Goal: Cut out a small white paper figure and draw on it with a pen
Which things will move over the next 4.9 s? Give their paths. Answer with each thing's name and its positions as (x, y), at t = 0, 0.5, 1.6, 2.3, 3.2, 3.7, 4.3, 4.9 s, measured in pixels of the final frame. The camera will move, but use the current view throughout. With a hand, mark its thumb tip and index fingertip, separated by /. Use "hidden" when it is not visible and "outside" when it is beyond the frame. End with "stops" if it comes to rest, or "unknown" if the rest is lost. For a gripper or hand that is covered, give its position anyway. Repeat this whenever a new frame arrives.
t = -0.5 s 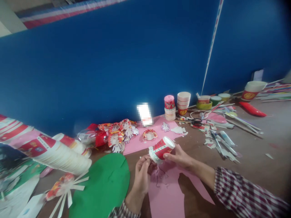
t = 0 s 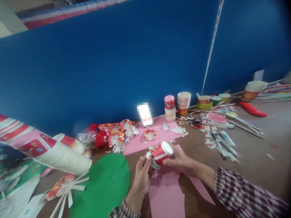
red and white paper cup: (160, 154) (160, 151) (160, 153) (160, 153) (160, 152) (161, 149) (161, 150) (167, 140)
left hand: (152, 156)/(154, 153) (155, 158)/(156, 154) (150, 156)/(151, 155) (149, 156)/(152, 155) (150, 156)/(152, 154) (150, 157)/(152, 157) (157, 159)/(160, 157) (161, 164)/(161, 164)
right hand: (164, 163)/(160, 148) (165, 159)/(161, 146) (165, 154)/(158, 143) (165, 155)/(158, 143) (165, 155)/(158, 142) (166, 149)/(161, 140) (165, 152)/(162, 145) (169, 142)/(167, 136)

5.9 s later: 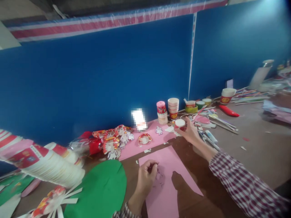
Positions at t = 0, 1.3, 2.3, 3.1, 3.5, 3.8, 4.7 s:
left hand: (157, 165)/(158, 165) (158, 166)/(160, 166) (155, 166)/(159, 166) (156, 171)/(159, 171) (156, 171)/(159, 172) (156, 170)/(159, 171) (152, 163)/(155, 165)
right hand: (176, 128)/(185, 117) (157, 149)/(153, 140) (155, 159)/(156, 162) (152, 152)/(151, 155) (147, 150)/(148, 155) unknown

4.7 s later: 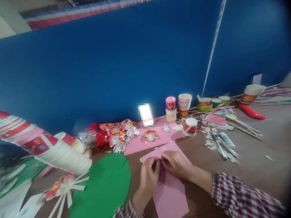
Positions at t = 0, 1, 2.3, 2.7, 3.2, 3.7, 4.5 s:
left hand: (158, 161)/(161, 164) (159, 160)/(162, 158) (167, 173)/(168, 164) (167, 173)/(168, 165) (164, 174)/(167, 166) (165, 174)/(166, 166) (164, 172)/(169, 166)
right hand: (164, 159)/(165, 162) (162, 165)/(161, 168) (186, 128)/(185, 127) (187, 119)/(187, 112) (137, 157)/(140, 161) (141, 154)/(140, 158) (209, 129)/(204, 122)

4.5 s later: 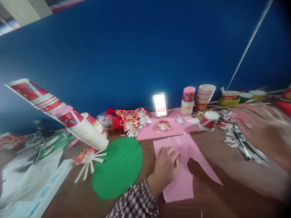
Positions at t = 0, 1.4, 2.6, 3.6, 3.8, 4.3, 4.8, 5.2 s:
left hand: (176, 160)/(181, 155) (175, 160)/(175, 158) (176, 159)/(177, 156) (176, 158)/(178, 155) (176, 158)/(178, 155) (174, 156)/(175, 149) (173, 155)/(174, 149) (176, 156)/(175, 150)
right hand: (236, 123)/(230, 115) (172, 137)/(169, 139) (190, 132)/(189, 134) (206, 120)/(203, 120) (216, 111)/(212, 106) (181, 156)/(173, 146) (181, 153)/(174, 143) (209, 122)/(214, 111)

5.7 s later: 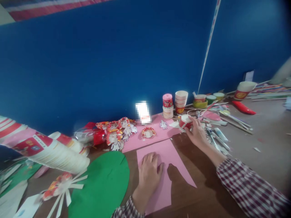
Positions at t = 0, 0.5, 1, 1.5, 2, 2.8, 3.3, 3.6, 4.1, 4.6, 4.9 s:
red and white paper cup: (186, 122) (193, 119) (192, 120) (192, 119) (160, 144) (158, 149) (163, 151) (164, 149) stops
left hand: (161, 163)/(160, 155) (161, 163)/(160, 156) (162, 162)/(161, 155) (162, 162)/(163, 155) (160, 160)/(156, 150) (149, 155)/(142, 145) (152, 156)/(154, 156) (155, 158)/(156, 157) (158, 160)/(159, 160) stops
right hand: (186, 127)/(189, 116) (189, 122)/(199, 111) (188, 125)/(197, 113) (189, 121)/(196, 111) (168, 152)/(167, 140) (164, 160)/(160, 143) (166, 154)/(165, 140) (167, 150)/(166, 141) (167, 148)/(167, 138) (169, 145)/(167, 138) (169, 146)/(166, 138)

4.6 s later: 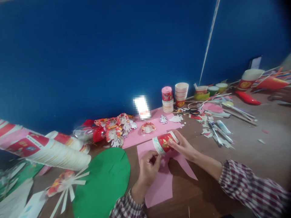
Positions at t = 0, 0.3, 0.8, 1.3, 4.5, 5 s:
red and white paper cup: (165, 142) (164, 142) (173, 129) (187, 123) stops
left hand: (160, 155)/(160, 157) (158, 154)/(159, 157) (157, 154)/(159, 151) (157, 154)/(159, 150) (158, 156)/(161, 152) (158, 156)/(161, 152)
right hand: (169, 140)/(167, 133) (169, 141)/(166, 133) (176, 132)/(178, 120) (202, 110)/(211, 100) unknown

